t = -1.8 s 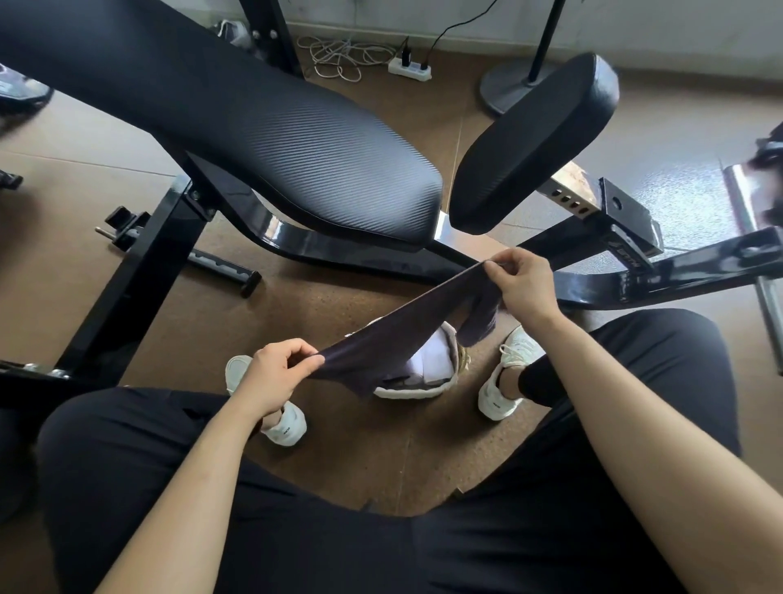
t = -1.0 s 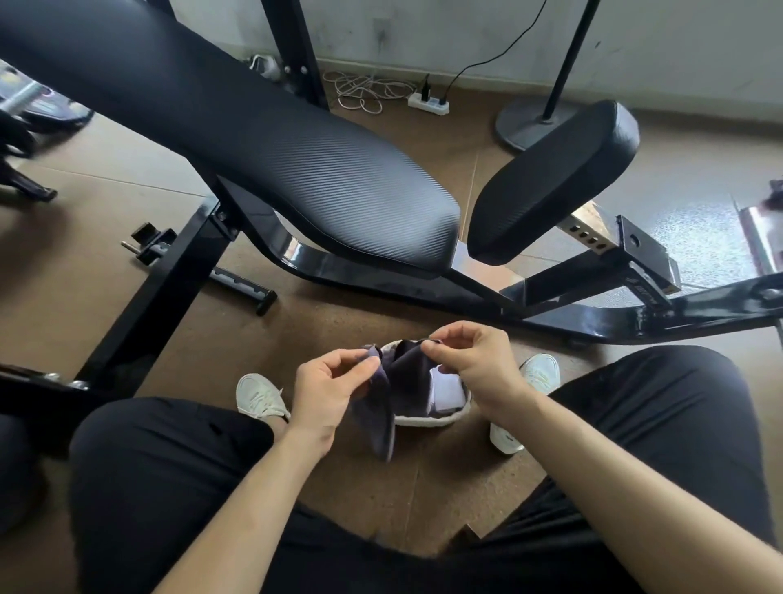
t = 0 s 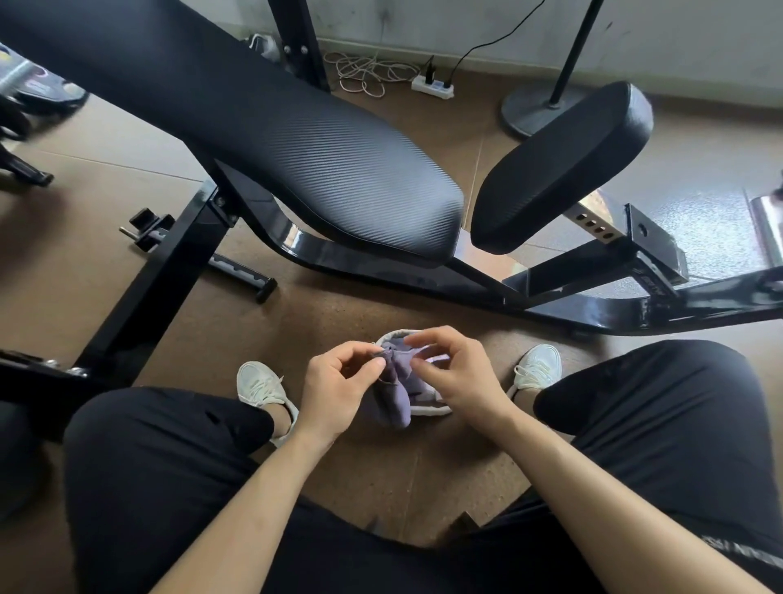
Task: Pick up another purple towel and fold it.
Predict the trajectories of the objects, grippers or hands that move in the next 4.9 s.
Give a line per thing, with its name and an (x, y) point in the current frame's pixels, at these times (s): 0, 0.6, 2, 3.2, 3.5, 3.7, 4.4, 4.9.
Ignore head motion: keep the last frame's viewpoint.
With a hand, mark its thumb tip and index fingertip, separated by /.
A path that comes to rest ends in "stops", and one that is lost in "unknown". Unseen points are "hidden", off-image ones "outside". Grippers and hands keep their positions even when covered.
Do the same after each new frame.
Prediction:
purple towel: (393, 387) (361, 403) (379, 365) (392, 372) (394, 379) (388, 377) (367, 390) (379, 364)
left hand: (379, 361)/(385, 353) (336, 351)/(347, 349) (285, 345)/(289, 338) (360, 354)/(359, 349) (381, 361)/(384, 352) (392, 367)/(379, 352) (335, 366)/(338, 356) (355, 381)/(353, 357)
right hand: (411, 358)/(405, 344) (403, 389)/(394, 378) (477, 340)/(471, 336) (418, 350)/(413, 354) (399, 364)/(390, 359) (401, 381)/(382, 356) (409, 374)/(406, 365) (406, 346)/(405, 342)

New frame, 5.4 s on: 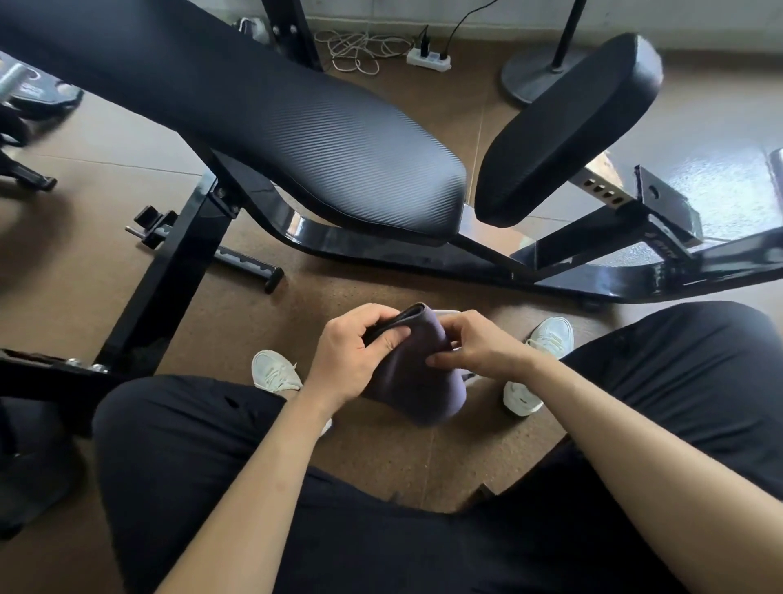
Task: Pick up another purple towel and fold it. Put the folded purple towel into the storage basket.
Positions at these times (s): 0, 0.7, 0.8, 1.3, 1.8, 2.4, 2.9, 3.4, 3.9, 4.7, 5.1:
purple towel: (416, 367) (373, 355) (370, 347) (376, 337) (400, 347) (389, 339) (373, 335) (368, 339) (379, 334) (376, 338) (390, 337)
left hand: (403, 327)/(400, 321) (299, 303)/(303, 303) (293, 306)/(297, 304) (289, 314)/(289, 320) (377, 338)/(374, 328) (394, 340)/(372, 324) (334, 306)/(340, 300) (321, 304)/(318, 301) (365, 348)/(359, 302) (389, 338)/(363, 303) (387, 337)/(370, 295)
right hand: (427, 360)/(421, 348) (452, 376)/(454, 373) (454, 365)/(458, 366) (455, 318)/(452, 322) (417, 331)/(409, 322) (407, 350)/(393, 317) (401, 358)/(416, 332) (402, 375)/(387, 314) (405, 367)/(403, 294) (396, 383)/(376, 332) (405, 368)/(389, 297)

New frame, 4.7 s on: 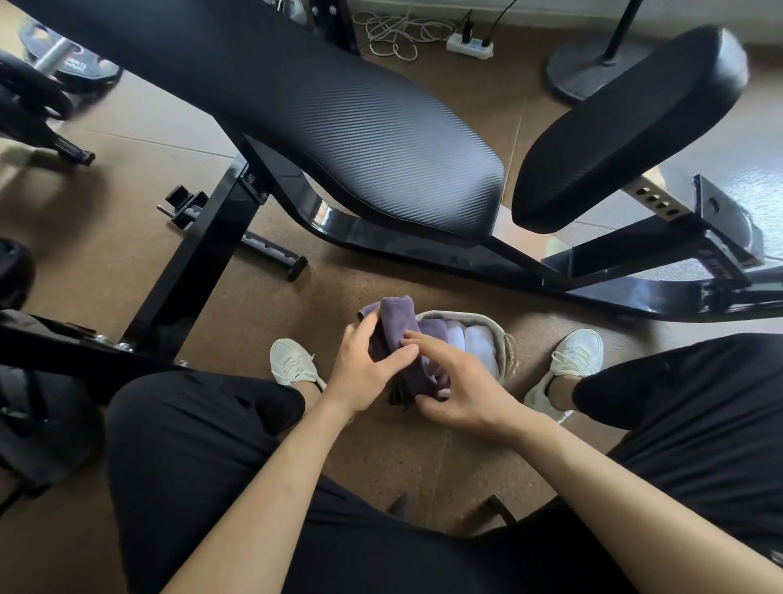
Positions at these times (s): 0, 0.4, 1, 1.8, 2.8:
purple towel: (401, 345) (416, 346) (453, 374) (464, 341) (459, 345)
left hand: (416, 348)/(390, 306) (414, 346)/(398, 299) (456, 384)/(454, 339) (456, 352)/(454, 330) (436, 370)/(438, 335)
right hand: (419, 395)/(402, 339) (430, 379)/(419, 304) (454, 394)/(453, 339) (467, 364)/(467, 326) (457, 369)/(449, 338)

